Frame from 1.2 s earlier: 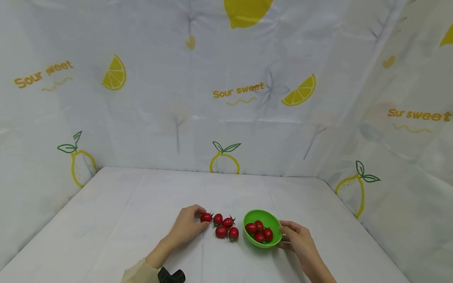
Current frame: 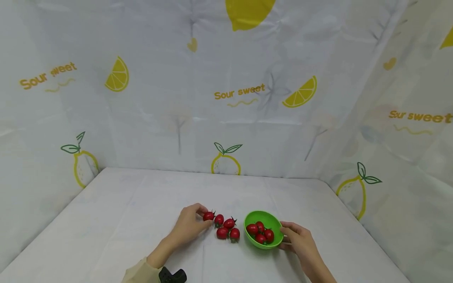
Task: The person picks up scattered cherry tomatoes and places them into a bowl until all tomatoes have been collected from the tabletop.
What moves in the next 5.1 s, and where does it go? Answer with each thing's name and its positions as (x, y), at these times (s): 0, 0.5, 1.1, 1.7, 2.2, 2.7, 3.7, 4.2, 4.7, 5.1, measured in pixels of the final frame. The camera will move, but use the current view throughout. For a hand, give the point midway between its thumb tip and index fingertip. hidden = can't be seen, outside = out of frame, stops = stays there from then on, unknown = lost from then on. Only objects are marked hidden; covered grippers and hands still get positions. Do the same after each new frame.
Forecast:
red cherry tomato: (209, 216) (212, 212) (215, 212) (219, 216) (221, 216) (240, 215) (270, 232) stops
left hand: (215, 219) (218, 214) (221, 215) (226, 218) (226, 218) (246, 217) (261, 228) (243, 213) (226, 228) (228, 232)

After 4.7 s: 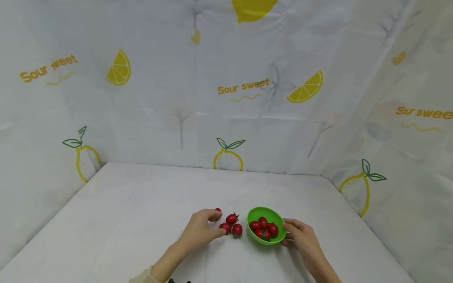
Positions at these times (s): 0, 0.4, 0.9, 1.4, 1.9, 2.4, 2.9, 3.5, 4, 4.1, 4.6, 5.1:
left hand: (229, 224) (231, 228) (231, 229) (233, 230) (233, 233) (234, 234) (235, 232) (235, 232) (235, 232) (236, 232) (235, 230) (234, 225)

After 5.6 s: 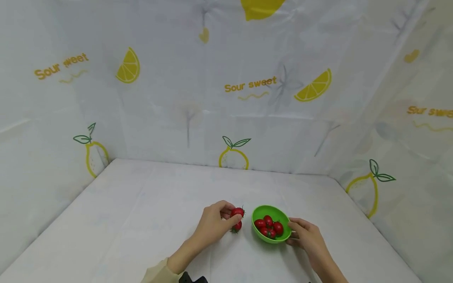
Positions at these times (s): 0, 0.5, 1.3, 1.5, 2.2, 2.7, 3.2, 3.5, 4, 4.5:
red cherry tomato: (238, 212) (257, 208) (261, 216) stops
left hand: (243, 216) (264, 211) (261, 201) (255, 199) (233, 201) (228, 206) (228, 209) (229, 210) stops

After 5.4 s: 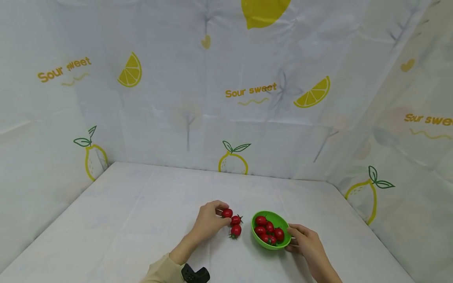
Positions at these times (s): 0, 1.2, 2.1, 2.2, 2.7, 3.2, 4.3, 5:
red cherry tomato: (226, 213) (236, 213) (252, 217) (254, 217) (264, 219) (269, 227) stops
left hand: (235, 214) (244, 214) (261, 219) (264, 219) (273, 220) (266, 212) (239, 223) (241, 230)

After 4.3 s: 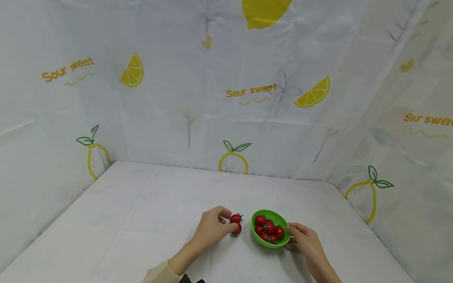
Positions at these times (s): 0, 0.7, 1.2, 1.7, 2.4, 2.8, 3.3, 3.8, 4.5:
left hand: (239, 221) (241, 229) (241, 229) (241, 230) (241, 231) (243, 231) (243, 231) (245, 231) (250, 227)

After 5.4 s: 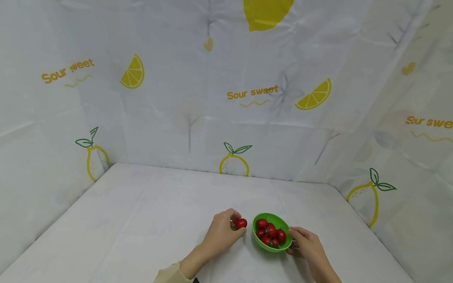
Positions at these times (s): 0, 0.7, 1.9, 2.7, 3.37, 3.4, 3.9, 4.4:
red cherry tomato: (241, 223) (245, 227) (263, 222) (261, 226) stops
left hand: (249, 226) (254, 228) (272, 224) (266, 215) (248, 218) (247, 219) (244, 223) (244, 227)

